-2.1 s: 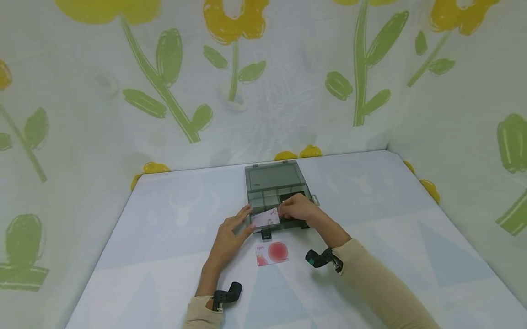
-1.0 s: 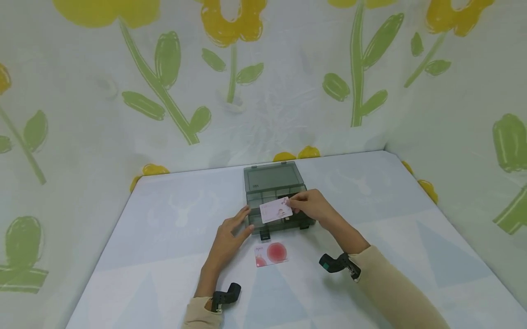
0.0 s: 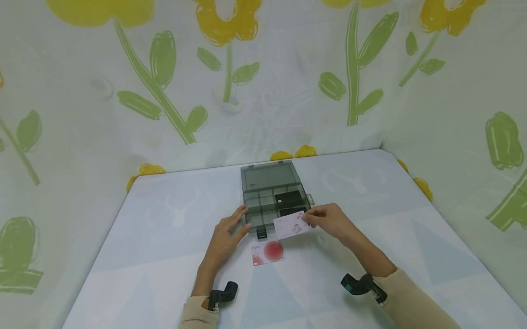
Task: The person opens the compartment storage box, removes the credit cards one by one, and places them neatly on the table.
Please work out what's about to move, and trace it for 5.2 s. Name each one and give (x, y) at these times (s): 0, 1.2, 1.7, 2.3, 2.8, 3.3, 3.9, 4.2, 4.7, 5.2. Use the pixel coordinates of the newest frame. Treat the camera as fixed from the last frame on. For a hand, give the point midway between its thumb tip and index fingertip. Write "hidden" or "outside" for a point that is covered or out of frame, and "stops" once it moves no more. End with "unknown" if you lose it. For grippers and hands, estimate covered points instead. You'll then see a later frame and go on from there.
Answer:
pale pink floral card: (291, 225) (300, 244) stops
left hand: (247, 219) (246, 218) (246, 218) (246, 218) (246, 218) (238, 215) (262, 209) (274, 206) stops
right hand: (302, 219) (310, 241) (311, 243) (315, 226) (307, 203) (305, 207) stops

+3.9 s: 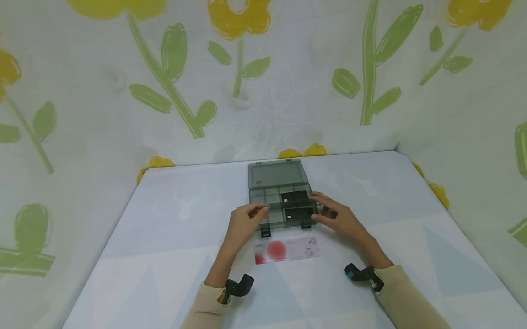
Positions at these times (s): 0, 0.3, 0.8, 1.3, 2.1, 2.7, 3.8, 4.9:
black chip card: (299, 215) (299, 215) (299, 215) (300, 215) (302, 214) (306, 209) (298, 202) (277, 238)
left hand: (268, 209) (280, 206) (284, 207) (284, 206) (285, 206) (287, 207) (281, 202) (259, 242)

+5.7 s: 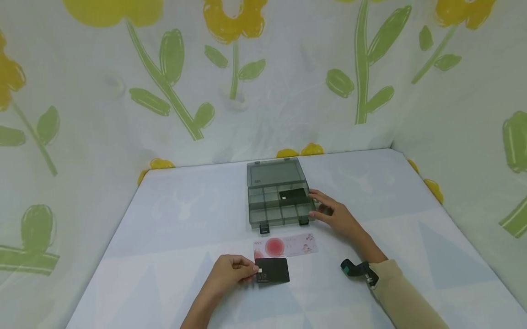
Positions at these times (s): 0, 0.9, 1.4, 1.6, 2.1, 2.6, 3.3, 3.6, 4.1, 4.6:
left hand: (256, 270) (257, 276) (266, 276) (266, 276) (265, 273) (260, 229) (272, 190) (274, 187) stops

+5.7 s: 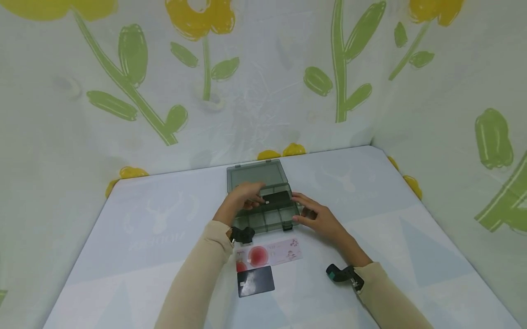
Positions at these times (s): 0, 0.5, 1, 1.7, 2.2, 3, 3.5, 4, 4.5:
black chip card: (276, 199) (277, 199) (277, 199) (278, 198) (279, 195) (280, 187) (276, 195) (280, 224) (286, 243)
left hand: (261, 190) (262, 189) (261, 186) (262, 184) (262, 189) (266, 185) (259, 196) (263, 225) (269, 244)

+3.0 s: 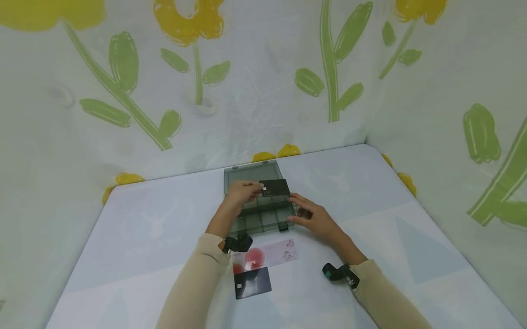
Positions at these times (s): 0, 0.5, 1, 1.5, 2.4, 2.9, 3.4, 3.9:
black chip card: (274, 188) (269, 196) (274, 225) (280, 244) (285, 264) (286, 269) (288, 273) (288, 275)
left hand: (260, 187) (252, 198) (257, 226) (263, 245) (270, 265) (270, 275) (271, 280) (270, 281)

